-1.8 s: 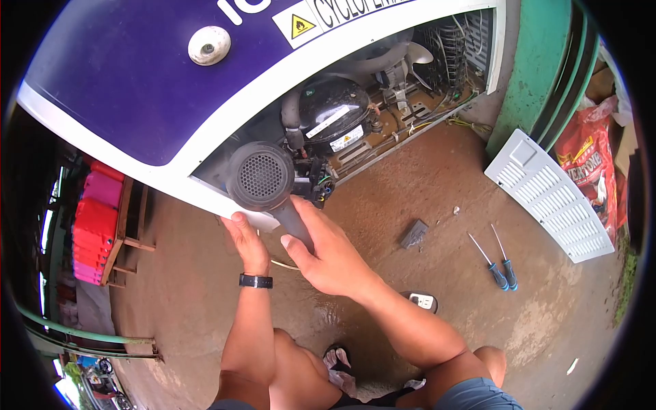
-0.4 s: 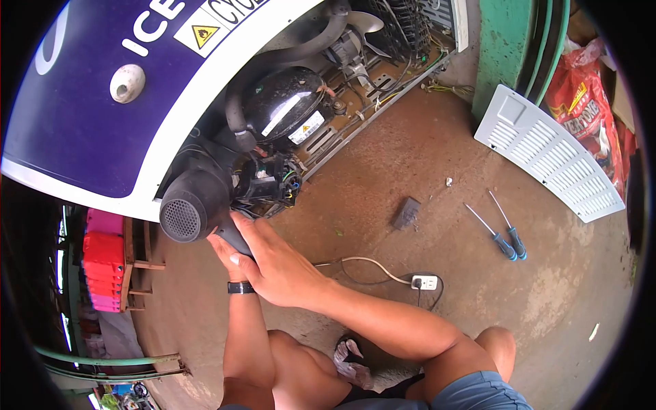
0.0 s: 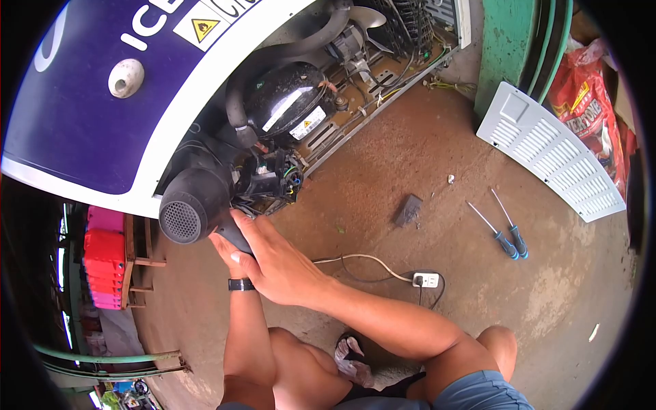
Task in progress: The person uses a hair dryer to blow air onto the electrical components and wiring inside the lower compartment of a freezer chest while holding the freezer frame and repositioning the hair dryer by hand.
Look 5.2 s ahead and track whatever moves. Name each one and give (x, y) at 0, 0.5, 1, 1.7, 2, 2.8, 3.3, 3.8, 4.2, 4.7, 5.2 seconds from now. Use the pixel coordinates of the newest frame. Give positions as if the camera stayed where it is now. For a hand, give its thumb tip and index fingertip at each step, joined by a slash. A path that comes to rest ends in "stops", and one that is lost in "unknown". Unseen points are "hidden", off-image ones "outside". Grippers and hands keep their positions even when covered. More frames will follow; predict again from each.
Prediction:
black hair dryer: (197, 202) (204, 204) (212, 204) (209, 191) (206, 190) (208, 185) (213, 188) (259, 169) (265, 212) (245, 231) (216, 249)
left hand: (215, 226)/(220, 213) (222, 223)/(228, 215) (218, 222)/(227, 210) (221, 219)/(220, 206) (213, 223)/(218, 208) (214, 221)/(210, 206) (217, 219)/(210, 205) (227, 206)/(204, 212) (202, 226)/(206, 211) (122, 222)/(129, 197) (116, 183)/(95, 186)
right hand: (238, 254)/(238, 210) (240, 253)/(240, 213) (249, 239)/(243, 203) (242, 226)/(238, 189) (239, 222)/(238, 184) (246, 216)/(242, 174) (248, 221)/(240, 181) (265, 221)/(267, 189) (270, 255)/(266, 238) (261, 275)/(257, 244) (238, 287)/(232, 247)

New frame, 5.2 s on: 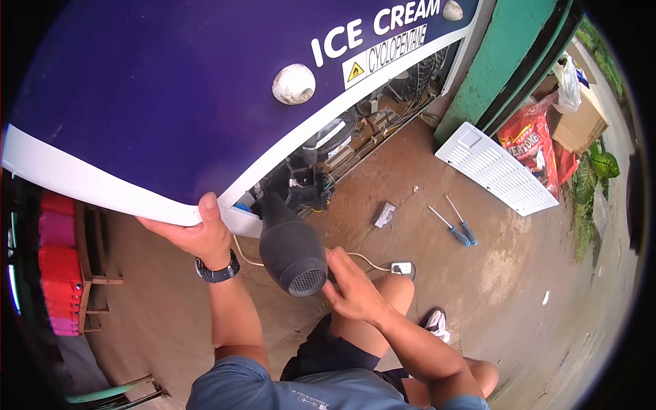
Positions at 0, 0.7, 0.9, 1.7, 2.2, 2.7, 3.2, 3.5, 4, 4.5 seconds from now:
black hair dryer: (293, 253) (316, 233) (332, 220) (320, 196) (315, 212) (313, 219) (314, 223) (312, 232) (301, 223) (300, 230)
left hand: (210, 192)/(131, 194) (212, 197)/(129, 195) (213, 197)/(129, 199) (236, 225)/(239, 207) (241, 224)/(236, 206) (241, 223)/(232, 203) (240, 223)/(226, 205) (239, 224)/(231, 206) (222, 218)/(230, 211) (245, 206)/(245, 199)
right hand: (319, 282)/(316, 248) (323, 282)/(327, 247) (331, 274)/(333, 240) (329, 247)/(331, 216) (326, 265)/(325, 234) (327, 269)/(326, 239) (323, 269)/(325, 242) (330, 271)/(331, 248) (329, 259)/(330, 238) (325, 269)/(326, 244)

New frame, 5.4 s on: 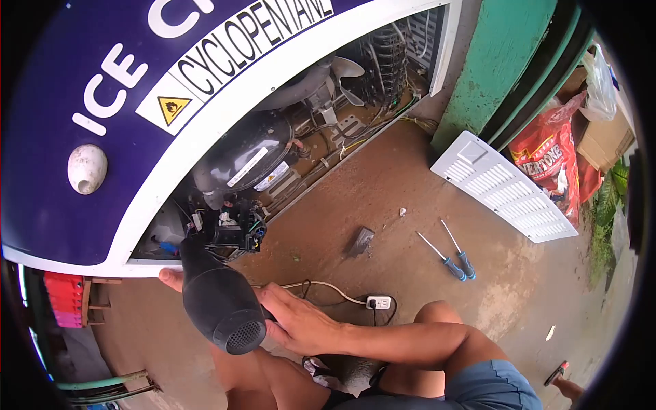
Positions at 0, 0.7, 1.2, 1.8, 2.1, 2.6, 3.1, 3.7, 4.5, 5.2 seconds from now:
black hair dryer: (221, 302) (217, 314) (223, 305) (244, 276) (239, 282) (246, 288) (249, 282) (240, 280) (229, 284) (232, 291)
left hand: (185, 269)/(183, 256) (182, 286)/(182, 263) (168, 275)/(169, 246) (160, 277)/(163, 245) (163, 277)/(159, 244) (163, 279)/(156, 245) (162, 277)/(157, 244) (173, 273)/(167, 241) stops
right hand: (256, 328)/(243, 293) (249, 334)/(242, 304) (254, 330)/(246, 297) (264, 321)/(258, 285) (261, 324)/(258, 295) (268, 326)/(264, 295) (272, 321)/(264, 290) (264, 317)/(258, 284) (259, 314)/(253, 279) (262, 315)/(251, 281)

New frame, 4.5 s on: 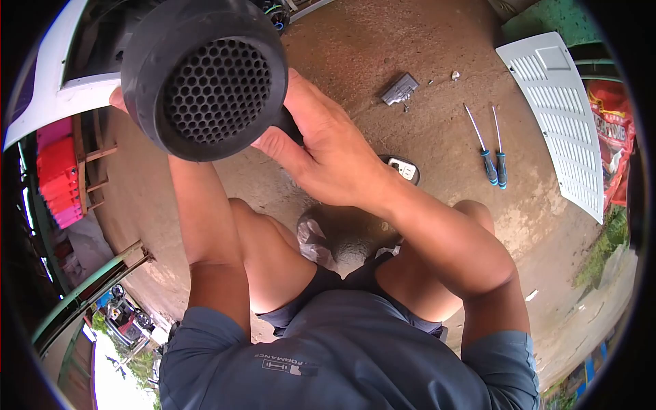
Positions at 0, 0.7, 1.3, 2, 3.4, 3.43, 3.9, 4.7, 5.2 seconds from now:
black hair dryer: (205, 80) (210, 97) (219, 112) (221, 99) (197, 106) (200, 106) (215, 105) (232, 60) (209, 71)
left hand: (138, 89)/(147, 53) (136, 95)/(144, 58) (121, 105)/(131, 67) (120, 109)/(129, 75) (114, 109)/(122, 75) (115, 109)/(122, 75) (118, 109)/(126, 74) (121, 107)/(130, 66) (124, 104)/(132, 66)
right hand: (251, 139)/(252, 73) (257, 141)/(248, 78) (267, 148)/(246, 92) (263, 146)/(245, 91) (249, 158)/(234, 89) (251, 157)/(236, 88) (257, 147)/(240, 91) (244, 136)/(234, 108) (226, 144)/(218, 112)

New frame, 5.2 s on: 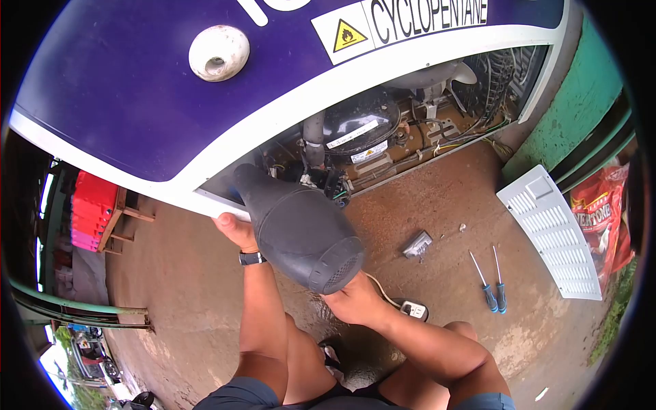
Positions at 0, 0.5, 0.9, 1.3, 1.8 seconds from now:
black hair dryer: (302, 234) (286, 271) (312, 243) (313, 245) (285, 281)
right hand: (307, 283)/(303, 262) (315, 302)/(315, 263) (325, 294)/(330, 253) (327, 294)/(328, 259) (316, 314)/(320, 276)

